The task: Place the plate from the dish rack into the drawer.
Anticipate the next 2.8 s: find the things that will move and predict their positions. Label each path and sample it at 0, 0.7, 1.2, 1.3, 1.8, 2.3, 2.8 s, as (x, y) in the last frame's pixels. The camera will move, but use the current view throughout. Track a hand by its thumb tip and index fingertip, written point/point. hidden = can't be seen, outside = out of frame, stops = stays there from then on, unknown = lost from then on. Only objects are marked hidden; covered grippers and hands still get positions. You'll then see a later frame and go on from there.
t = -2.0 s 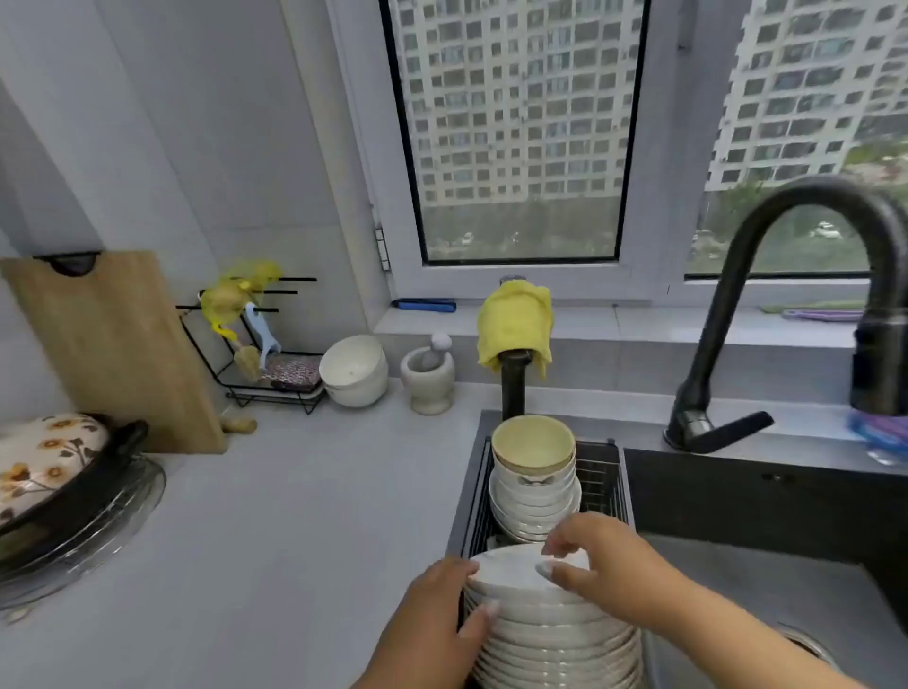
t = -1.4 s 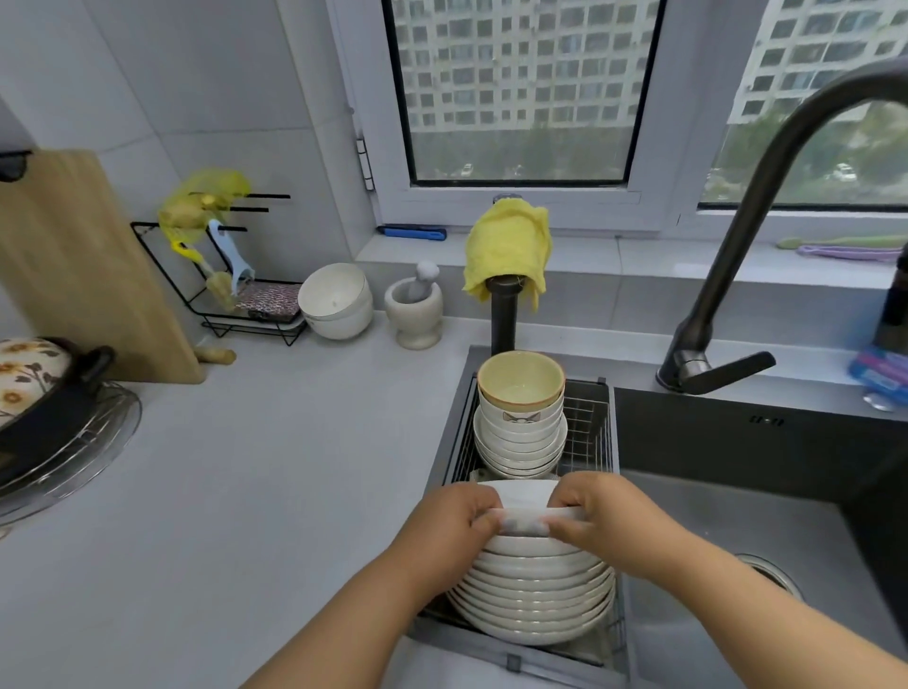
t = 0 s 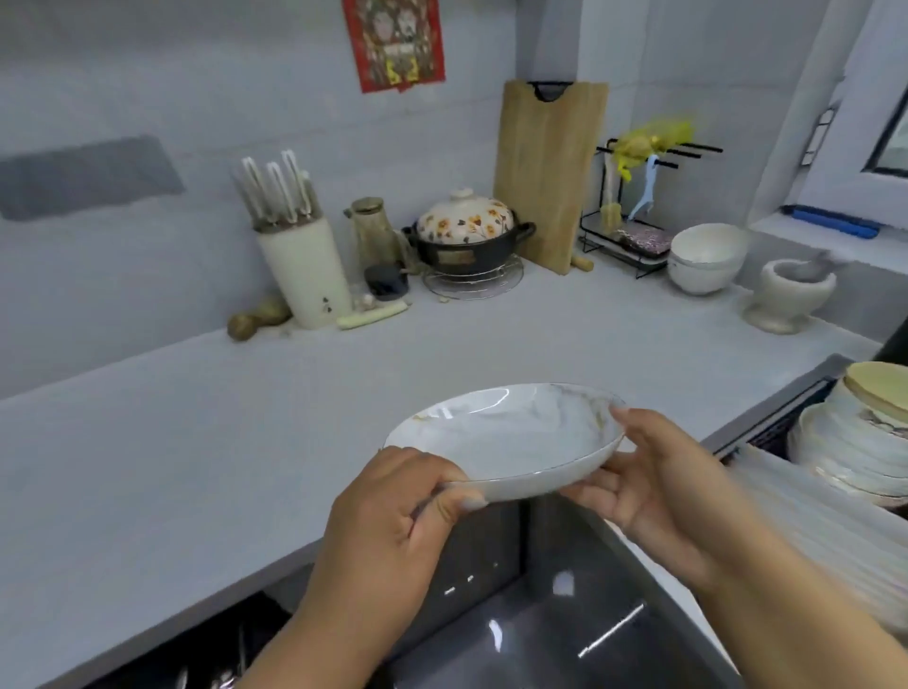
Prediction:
white plate: (506, 439) outside outside outside outside outside outside
left hand: (479, 489)/(477, 486) outside outside outside outside outside outside
right hand: (601, 410)/(562, 407) outside outside outside outside outside outside

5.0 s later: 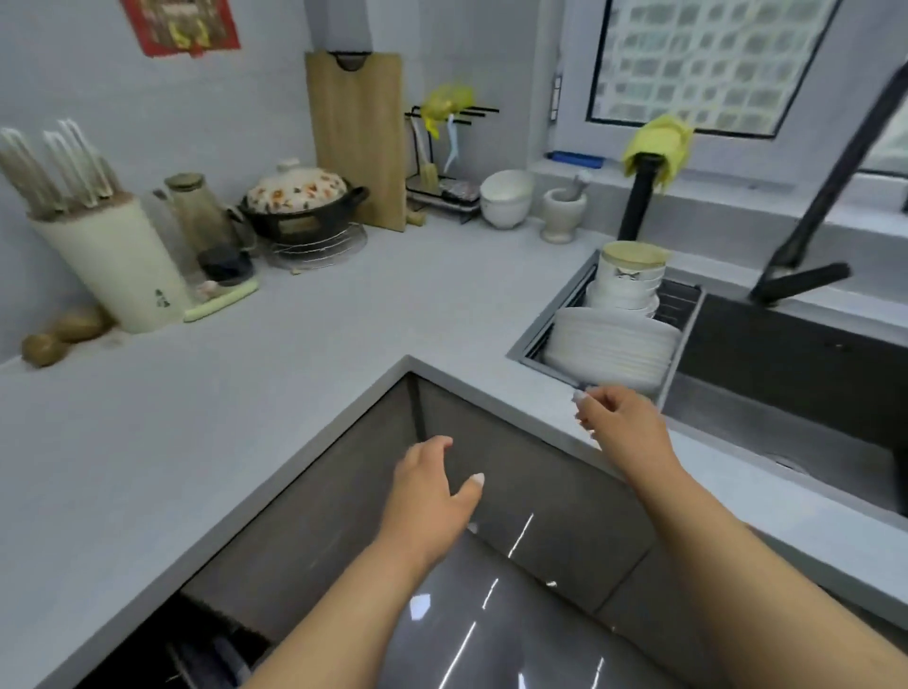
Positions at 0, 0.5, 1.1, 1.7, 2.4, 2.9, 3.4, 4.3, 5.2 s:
white plate: (617, 322) (600, 312) (602, 301) (444, 382) outside outside outside outside outside
left hand: (477, 467)/(446, 431) (561, 371)/(535, 341) (543, 362)/(528, 343) (389, 403)/(407, 391) outside unknown
right hand: (577, 390)/(575, 409) (620, 314)/(632, 304) (619, 294)/(624, 299) (488, 431)/(489, 424) outside outside outside outside outside

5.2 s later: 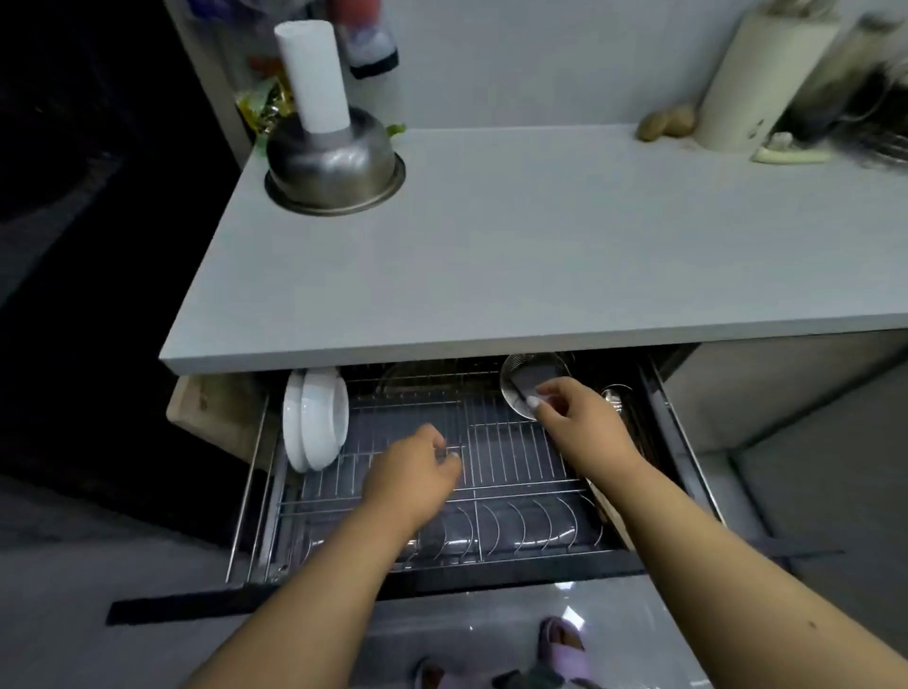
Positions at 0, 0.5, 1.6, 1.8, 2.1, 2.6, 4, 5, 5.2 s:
white plate: hidden hidden outside outside outside outside (706, 410) (352, 432) (349, 426)
left hand: (453, 450)/(446, 442) (784, 439)/(760, 417) outside outside outside outside (600, 422)/(618, 441) (324, 514)/(287, 474) (326, 515)/(290, 473)
right hand: (528, 396)/(534, 392) outside outside outside outside outside (808, 390)/(774, 363) (354, 408)/(367, 389) (344, 400)/(360, 387)

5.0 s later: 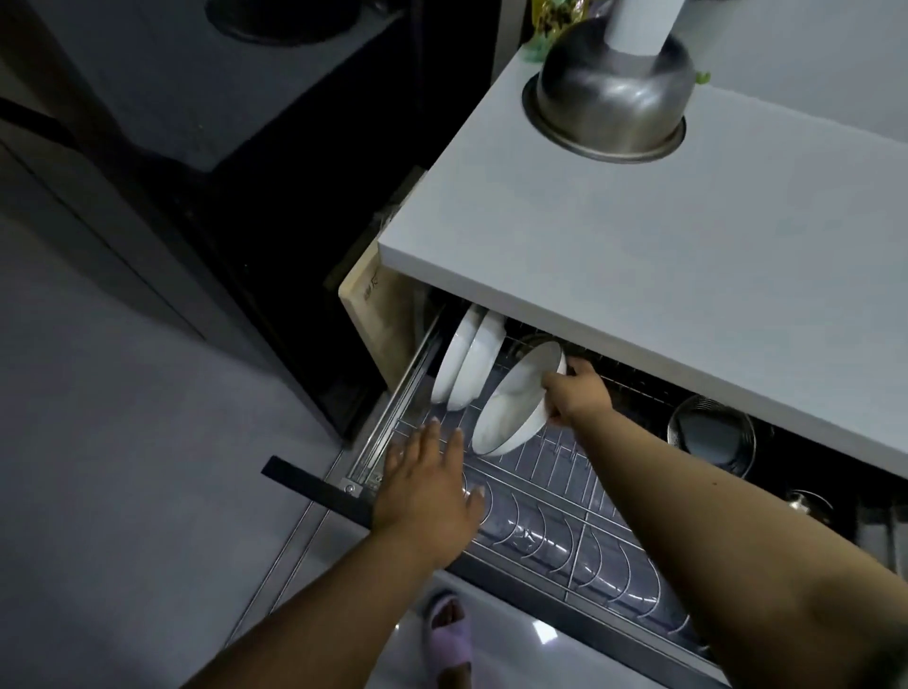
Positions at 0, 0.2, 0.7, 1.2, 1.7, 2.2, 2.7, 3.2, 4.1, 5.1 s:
white plate: (518, 398) (514, 389) (498, 381) (493, 374) stops
left hand: (482, 477)/(457, 414) (483, 480)/(460, 414) (479, 482)/(461, 413) (477, 485)/(459, 417) (517, 476)/(495, 433) outside outside outside outside outside
right hand: (541, 379)/(553, 362) (532, 365)/(542, 354) (500, 347)/(507, 364) (495, 343)/(510, 354) (631, 455)/(632, 484) outside outside outside outside unknown

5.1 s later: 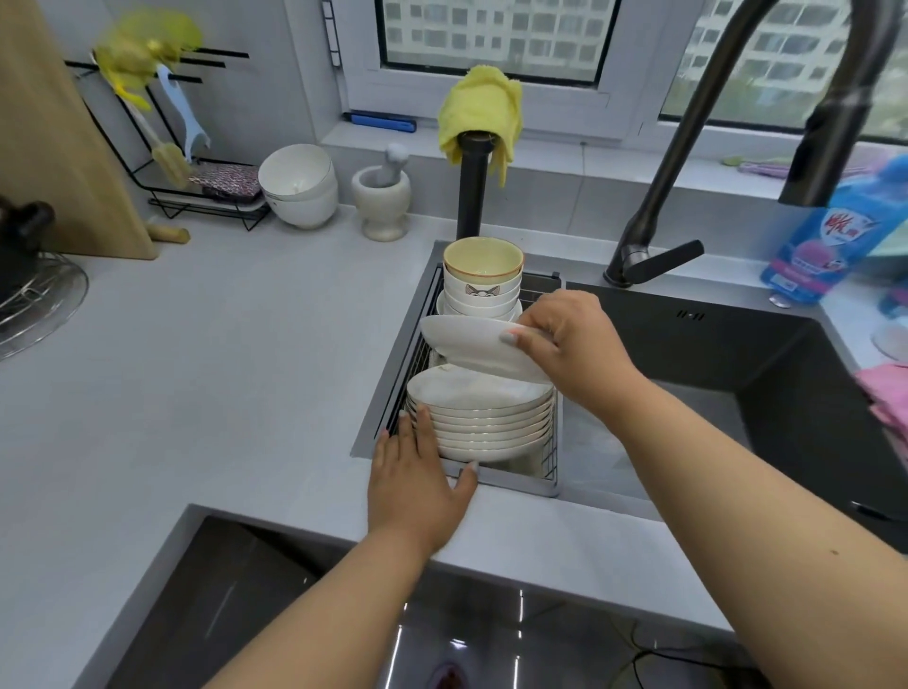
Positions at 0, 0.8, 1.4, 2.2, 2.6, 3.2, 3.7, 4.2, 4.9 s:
white plate: (488, 347) outside hidden hidden hidden hidden hidden hidden hidden
left hand: (471, 454)/(416, 400) outside unknown
right hand: (500, 328)/(522, 340) outside unknown

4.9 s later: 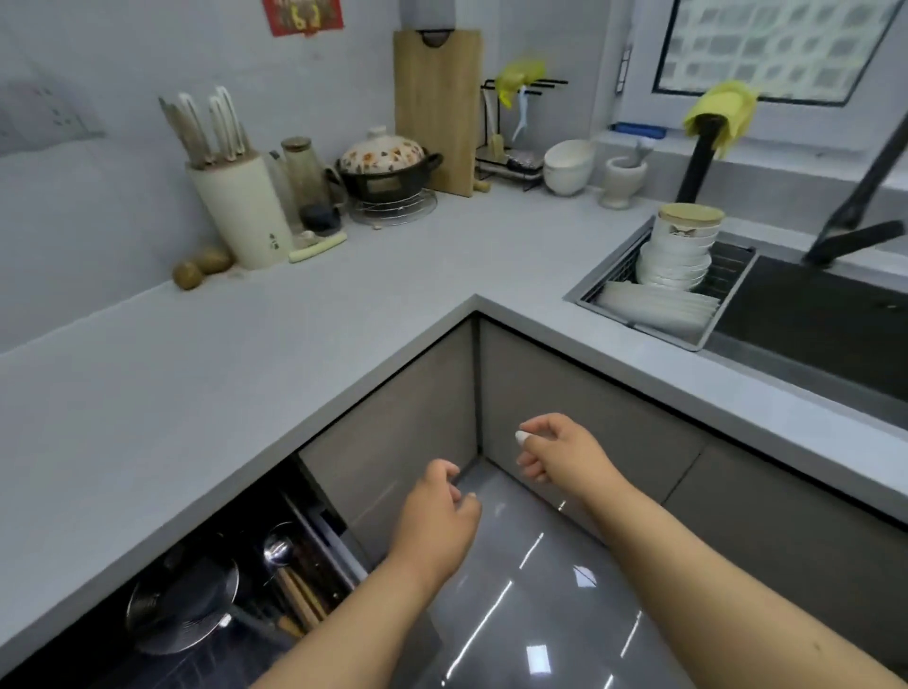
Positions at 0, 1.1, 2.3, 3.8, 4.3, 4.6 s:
white plate: (660, 297) (652, 256) (642, 251) (503, 397) (192, 623) outside
left hand: (470, 488)/(457, 464) (632, 320)/(615, 285) (641, 315)/(615, 280) (408, 407)/(437, 397) (113, 653)/(180, 631) outside
right hand: (519, 435)/(522, 433) (670, 289)/(677, 291) (655, 273)/(664, 271) (562, 366)/(572, 349) (304, 525)/(291, 516) outside

